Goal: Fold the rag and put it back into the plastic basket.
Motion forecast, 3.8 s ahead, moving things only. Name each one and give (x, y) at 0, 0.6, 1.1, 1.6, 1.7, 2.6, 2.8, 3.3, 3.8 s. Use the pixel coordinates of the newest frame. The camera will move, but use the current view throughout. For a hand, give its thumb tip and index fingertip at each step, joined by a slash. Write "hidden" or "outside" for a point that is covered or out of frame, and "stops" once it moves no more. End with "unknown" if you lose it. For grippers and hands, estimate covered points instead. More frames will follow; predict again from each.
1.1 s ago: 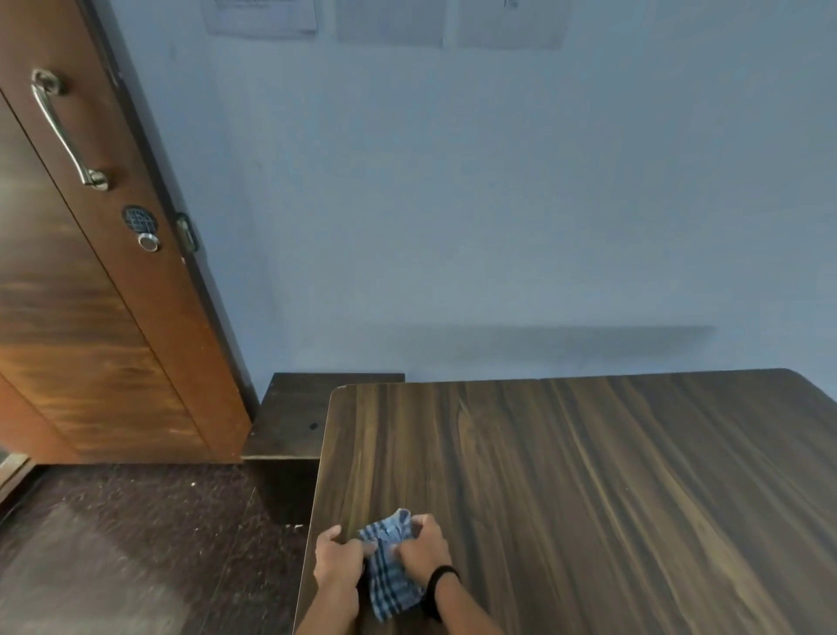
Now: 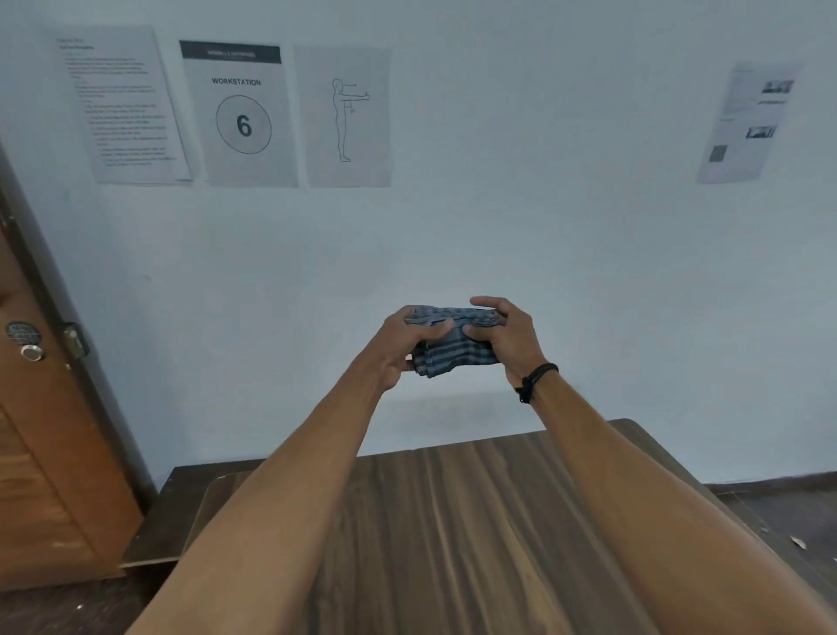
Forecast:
blue plaid rag: (454, 339) (597, 322) (779, 347) (824, 347) (815, 355) (721, 418) (704, 435) (672, 479) (661, 485)
left hand: (455, 326)/(442, 318) (593, 326)/(577, 307) (778, 370)/(746, 320) (817, 366)/(792, 324) (808, 370)/(785, 332) (718, 423)/(693, 400) (695, 431)/(679, 417) (652, 467)/(641, 464) (640, 474)/(632, 477)
right hand: (462, 333)/(471, 306) (616, 308)/(626, 295) (804, 334)/(810, 322) outside outside (733, 414)/(733, 408) (713, 432)/(711, 426) (679, 477)/(672, 467) (672, 479)/(667, 473)

